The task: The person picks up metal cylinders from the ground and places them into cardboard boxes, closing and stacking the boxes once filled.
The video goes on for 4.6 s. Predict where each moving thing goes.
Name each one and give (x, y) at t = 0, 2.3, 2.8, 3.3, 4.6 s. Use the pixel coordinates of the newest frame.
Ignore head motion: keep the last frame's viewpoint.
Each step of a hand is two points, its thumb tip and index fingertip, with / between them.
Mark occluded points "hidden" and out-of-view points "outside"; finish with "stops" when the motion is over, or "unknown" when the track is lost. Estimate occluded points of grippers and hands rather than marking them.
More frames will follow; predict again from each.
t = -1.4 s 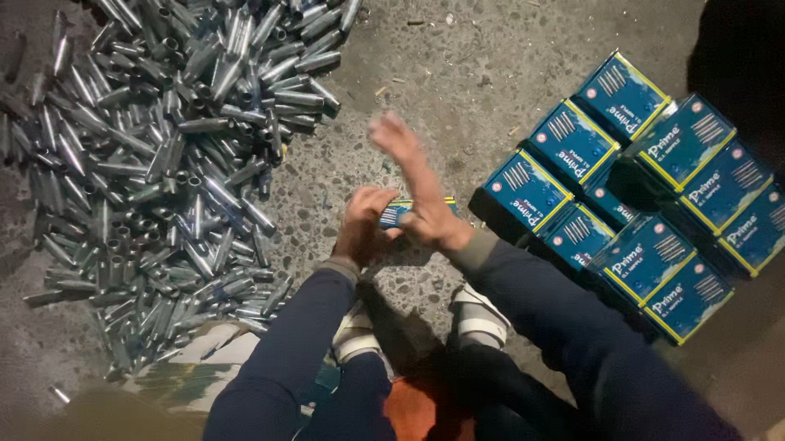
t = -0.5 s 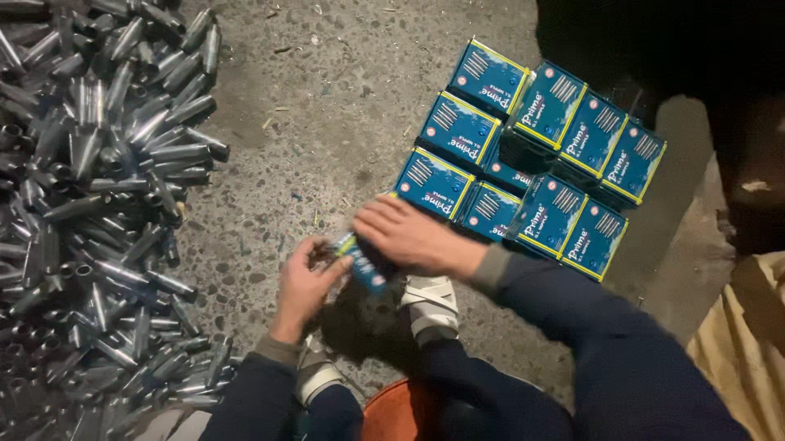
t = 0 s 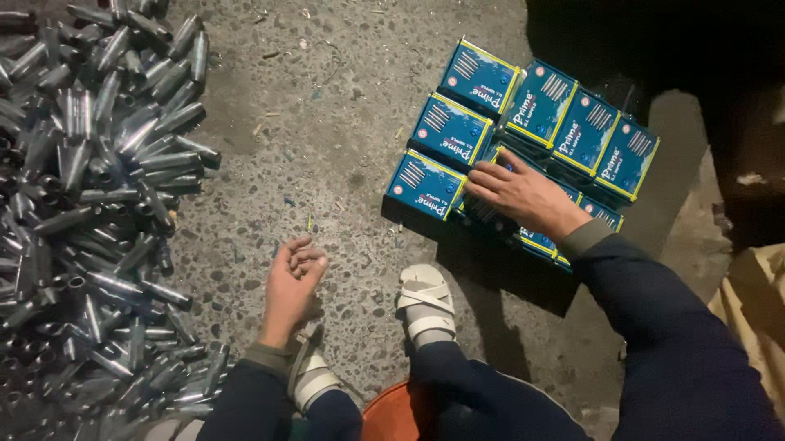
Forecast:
folding blue cardboard box with brown interior: hidden hidden hidden (266, 166) (227, 220)
right hand: (509, 202)/(470, 186) (347, 258)/(338, 253) (289, 241)/(274, 196) (315, 183)/(314, 147) (307, 264)/(290, 245)

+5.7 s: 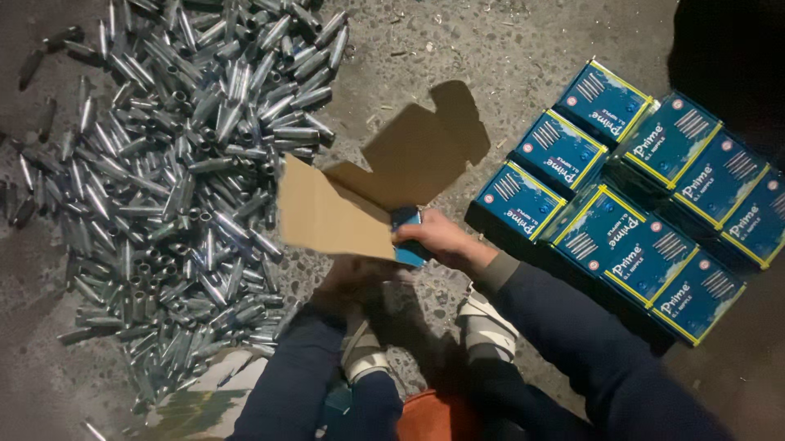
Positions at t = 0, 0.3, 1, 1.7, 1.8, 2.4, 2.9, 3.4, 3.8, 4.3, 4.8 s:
folding blue cardboard box with brown interior: (374, 208) (376, 217) (389, 214) (388, 210) (390, 206) (385, 216) (370, 238) (383, 214) (386, 211) (400, 229) (402, 210)
left hand: (392, 267)/(389, 247) (394, 263)/(390, 241) (367, 235)/(341, 169) (350, 230)/(331, 167) (354, 241)/(333, 167) (370, 233)/(356, 228) (375, 244)/(347, 241) (382, 258)/(336, 211) (369, 250)/(330, 207) (388, 260)/(326, 196) (384, 252)/(354, 220)
right hand: (387, 242)/(397, 238) (402, 238)/(407, 232) (412, 244)/(418, 246) (414, 231)/(423, 234) (418, 222)/(424, 228) (425, 215)/(439, 193) (409, 237)/(416, 208) (415, 201)/(417, 178) (415, 238)/(436, 182) (414, 238)/(396, 186) (413, 206)/(404, 180)

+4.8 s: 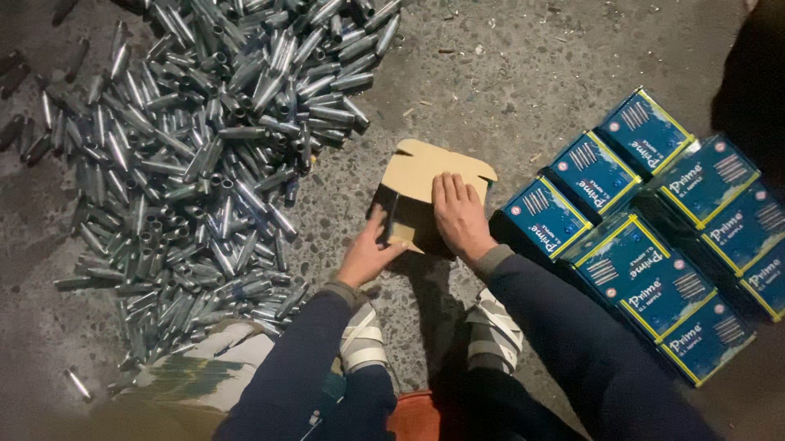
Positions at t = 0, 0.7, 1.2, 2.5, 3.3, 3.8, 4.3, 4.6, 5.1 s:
bunch of silver metal cylinders: hidden hidden (241, 254) (399, 214) (407, 223) (406, 226) (408, 229) (404, 228) (415, 230)
left hand: (406, 245)/(378, 209) (311, 214)/(301, 217) (272, 242)/(202, 249) (411, 226)/(402, 231) (402, 235)/(388, 227) (400, 235)/(388, 232) (396, 235)/(384, 231) (411, 231)/(394, 229) (420, 239)/(409, 236)
right hand: (443, 203)/(438, 177) (427, 215)/(423, 194) (417, 230)/(417, 218) (402, 219)/(408, 211) (413, 231)/(424, 225) (424, 236)/(433, 230) (436, 234)/(447, 232) (428, 230)/(435, 226) (440, 237)/(448, 228)

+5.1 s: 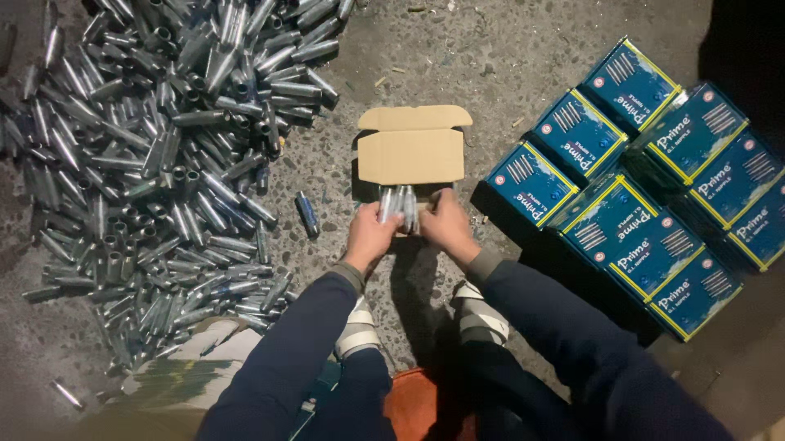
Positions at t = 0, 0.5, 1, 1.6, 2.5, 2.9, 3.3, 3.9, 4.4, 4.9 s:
left hand: (403, 217)/(392, 215) (403, 217)/(395, 214) (401, 217)/(395, 215) (413, 229)/(415, 213) (375, 214)/(378, 208) (320, 215)/(293, 209) (266, 225)/(248, 226) (249, 235)/(204, 251) (213, 247)/(186, 255) (216, 262)/(191, 258)
right hand: (423, 213)/(431, 202) (415, 209)/(424, 200) (422, 210)/(433, 195) (409, 216)/(424, 213) (440, 214)/(453, 193) (409, 216)/(424, 209) (401, 219)/(413, 213) (397, 214)/(407, 207) (397, 222)/(405, 209) (399, 210)/(409, 203)

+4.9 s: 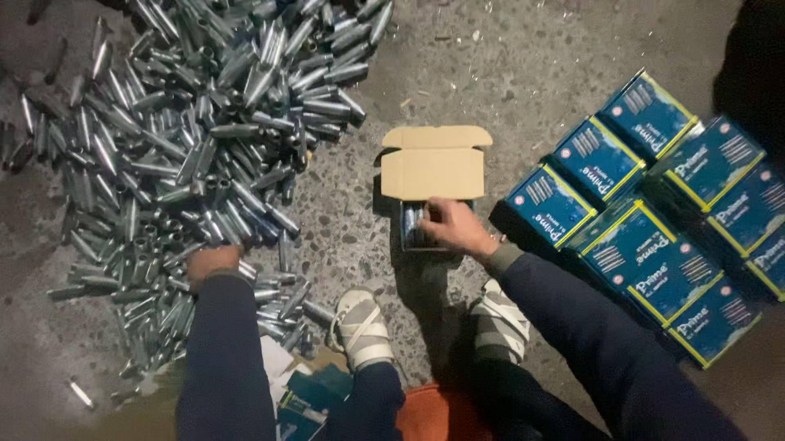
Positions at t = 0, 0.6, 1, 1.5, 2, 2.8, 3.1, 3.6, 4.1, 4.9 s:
bunch of silver metal cylinders: (221, 257) (221, 262) (280, 241) (414, 207) (404, 225) (395, 225) (391, 224) (403, 227) (410, 228) (419, 229)
dark blue metal cylinder: hidden hidden hidden (387, 201) (382, 217) (382, 220) (378, 219) (392, 220) (382, 224) (408, 227)
left hand: (237, 267)/(213, 262) (234, 263)/(228, 260) (321, 260)/(309, 242) (409, 218)/(396, 209) (403, 231)/(387, 230) (404, 237)/(388, 229) (400, 238)/(384, 231) (419, 230)/(404, 227) (406, 230)/(389, 233) (424, 239)/(413, 233)
right hand: (419, 225)/(429, 218) (427, 223)/(435, 219) (412, 207)/(419, 201) (430, 206)/(439, 196) (417, 226)/(430, 214) (416, 226)/(406, 205) (409, 220)/(406, 215) (409, 246)/(413, 210) (435, 237)/(444, 226) (444, 224)/(451, 225)

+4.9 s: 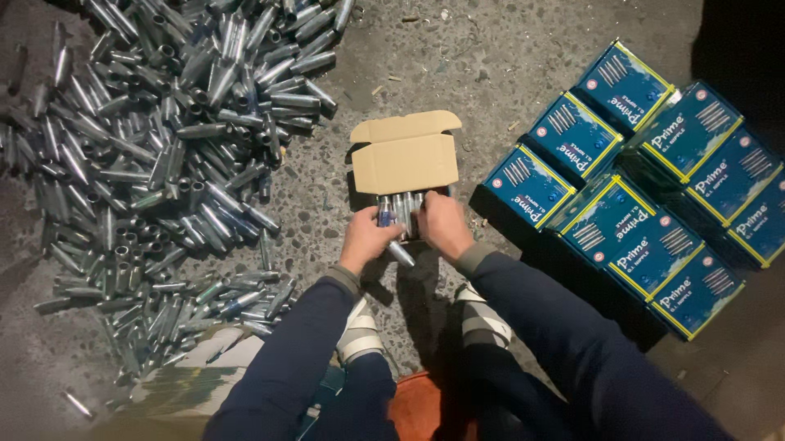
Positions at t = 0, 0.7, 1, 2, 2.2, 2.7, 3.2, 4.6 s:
bunch of silver metal cylinders: (397, 217) (405, 214) (406, 212) (412, 211) stops
left hand: (403, 227)/(391, 221) (388, 206)/(385, 215) (405, 226)/(397, 217) (399, 226)/(399, 213) (397, 227)/(397, 217) (401, 235)/(399, 221) (419, 247)/(439, 209) (404, 263)/(422, 218)
right hand: (422, 210)/(430, 211) (434, 222)/(445, 220) (430, 223)/(440, 220) (436, 209)/(452, 199) (434, 207)/(455, 199) (435, 211)/(455, 201) (434, 221)/(455, 211) (431, 215)/(458, 205)

